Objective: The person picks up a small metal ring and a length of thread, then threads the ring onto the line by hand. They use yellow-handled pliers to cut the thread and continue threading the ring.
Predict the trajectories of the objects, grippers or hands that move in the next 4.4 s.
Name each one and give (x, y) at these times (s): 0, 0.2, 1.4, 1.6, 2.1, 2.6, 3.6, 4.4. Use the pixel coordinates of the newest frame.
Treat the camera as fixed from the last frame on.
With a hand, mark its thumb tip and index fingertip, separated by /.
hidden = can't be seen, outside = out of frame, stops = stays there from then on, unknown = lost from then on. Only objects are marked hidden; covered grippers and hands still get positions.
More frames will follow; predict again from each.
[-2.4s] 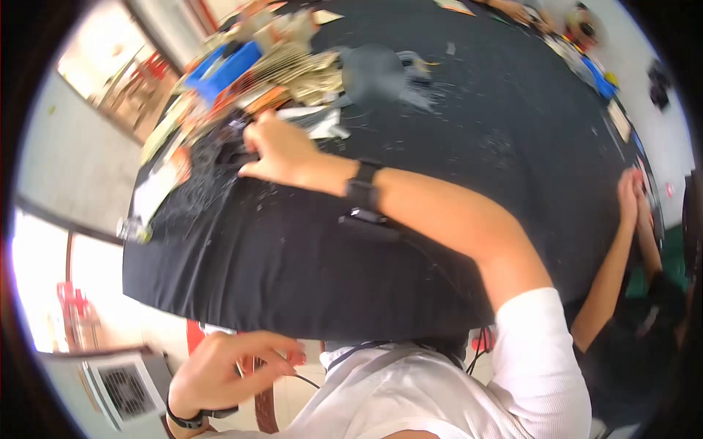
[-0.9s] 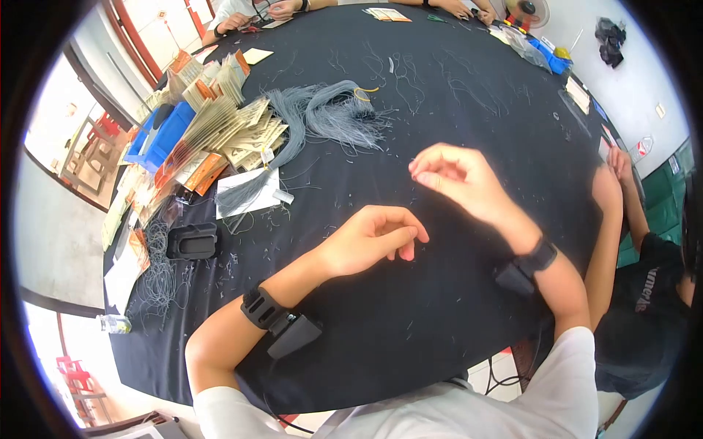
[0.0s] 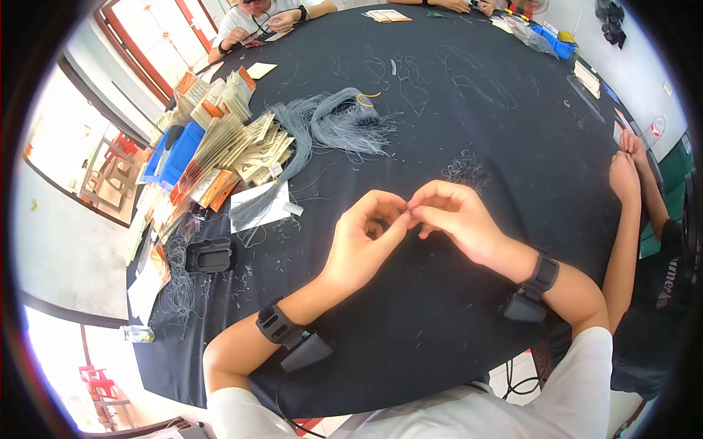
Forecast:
bundle of grey threads with yellow rubber band: (327, 119) (327, 119) (327, 119) (327, 119) (327, 119) (327, 119) (359, 141) (344, 144)
left hand: (406, 221)/(404, 209) (405, 219)/(404, 210) (396, 210)/(398, 203) (398, 215)/(401, 213) (400, 218)/(402, 218) (401, 218)/(403, 218) (388, 107)/(388, 112) (366, 120)/(365, 123)
right hand: (420, 211)/(411, 208) (420, 210)/(412, 208) (415, 208)/(408, 214) (419, 172)/(421, 173) (368, 107)/(368, 102) (361, 102)/(364, 99) (388, 151)/(392, 149) (546, 318)/(544, 314)

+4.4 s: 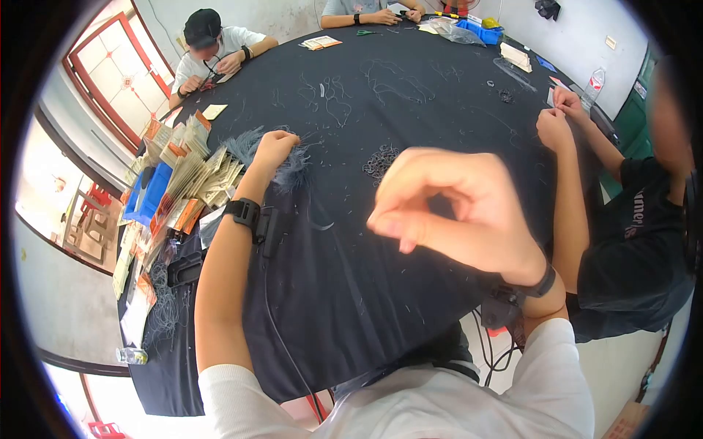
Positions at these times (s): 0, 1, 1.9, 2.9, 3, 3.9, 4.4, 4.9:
small metal ring: hidden hidden hidden hidden hidden (303, 208) (283, 220) (302, 234)
single length of grey thread: (322, 227) (306, 239) (305, 218) (378, 248) (384, 249) (330, 278) (338, 280) (335, 264)
bundle of grey threads with yellow rubber band: (283, 162) (278, 161) (277, 164) (274, 168) (264, 172) stops
left hand: (297, 139)/(299, 142) (288, 141)/(290, 142) (287, 139)/(289, 142) (279, 138)/(277, 138) (277, 139)/(275, 137) (293, 213)/(294, 207) (280, 230)/(282, 220) (297, 240)/(299, 231)
right hand: (387, 221)/(387, 219) (310, 215)/(305, 216) (328, 202)/(318, 201) (382, 197)/(375, 192) (363, 175)/(359, 175) (321, 205)/(320, 208) (331, 219)/(323, 214) (328, 230)/(322, 222)

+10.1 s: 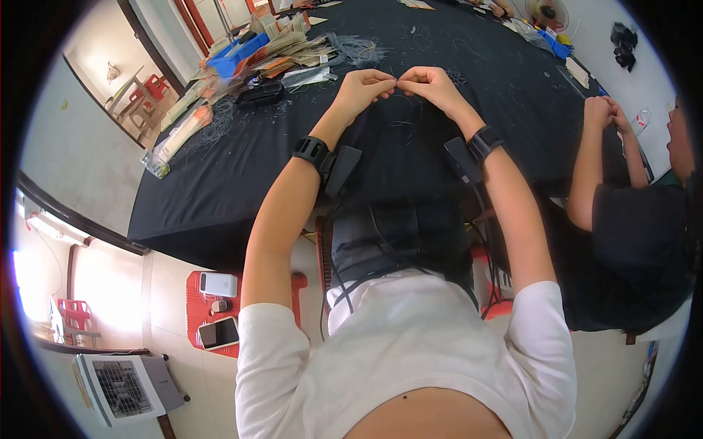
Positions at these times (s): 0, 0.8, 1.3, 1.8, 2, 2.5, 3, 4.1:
small metal ring: (397, 81) (396, 81) (396, 81) (395, 81) (393, 80) (386, 76) (382, 80) (380, 79)
single length of grey thread: (405, 123) (407, 122) (406, 123) (407, 124) (408, 122) (410, 118) (397, 98) (415, 99)

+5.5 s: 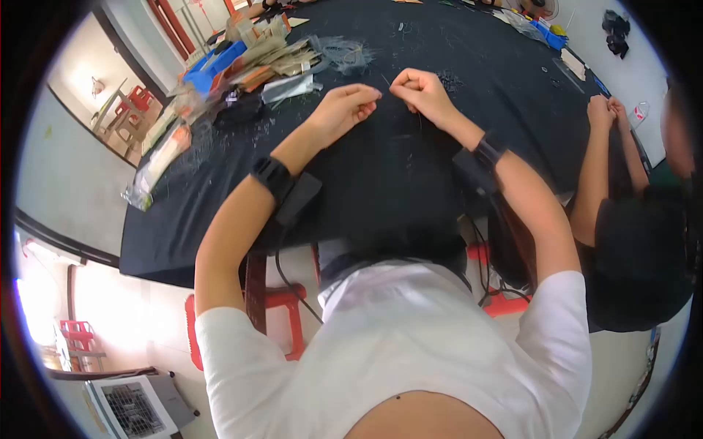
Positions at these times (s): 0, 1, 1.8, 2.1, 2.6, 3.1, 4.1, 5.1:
single length of grey thread: (420, 130) (405, 134) (406, 135) (407, 134) (409, 143) stops
right hand: (394, 86)/(397, 90) (385, 83)/(382, 86) (376, 88)/(376, 90) (379, 83)/(378, 85) (383, 88)/(384, 91) (379, 95)/(380, 99) stops

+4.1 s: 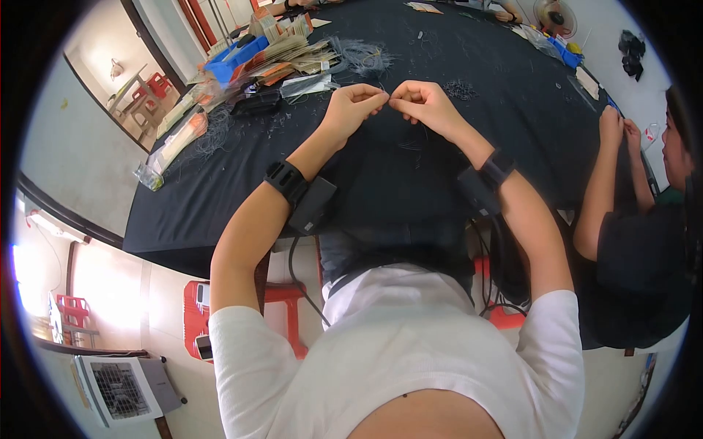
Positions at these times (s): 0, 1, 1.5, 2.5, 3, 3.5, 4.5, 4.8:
single length of grey thread: (418, 146) (420, 145) (418, 142) (419, 134) (417, 129) (418, 127) (414, 136) (413, 136)
right hand: (392, 103)/(392, 106) (394, 99)/(393, 102) (392, 99)/(392, 99) (397, 96)/(390, 95) (400, 89)/(396, 88) (402, 87)/(399, 86) (399, 90)/(396, 91) (398, 92)/(397, 92)

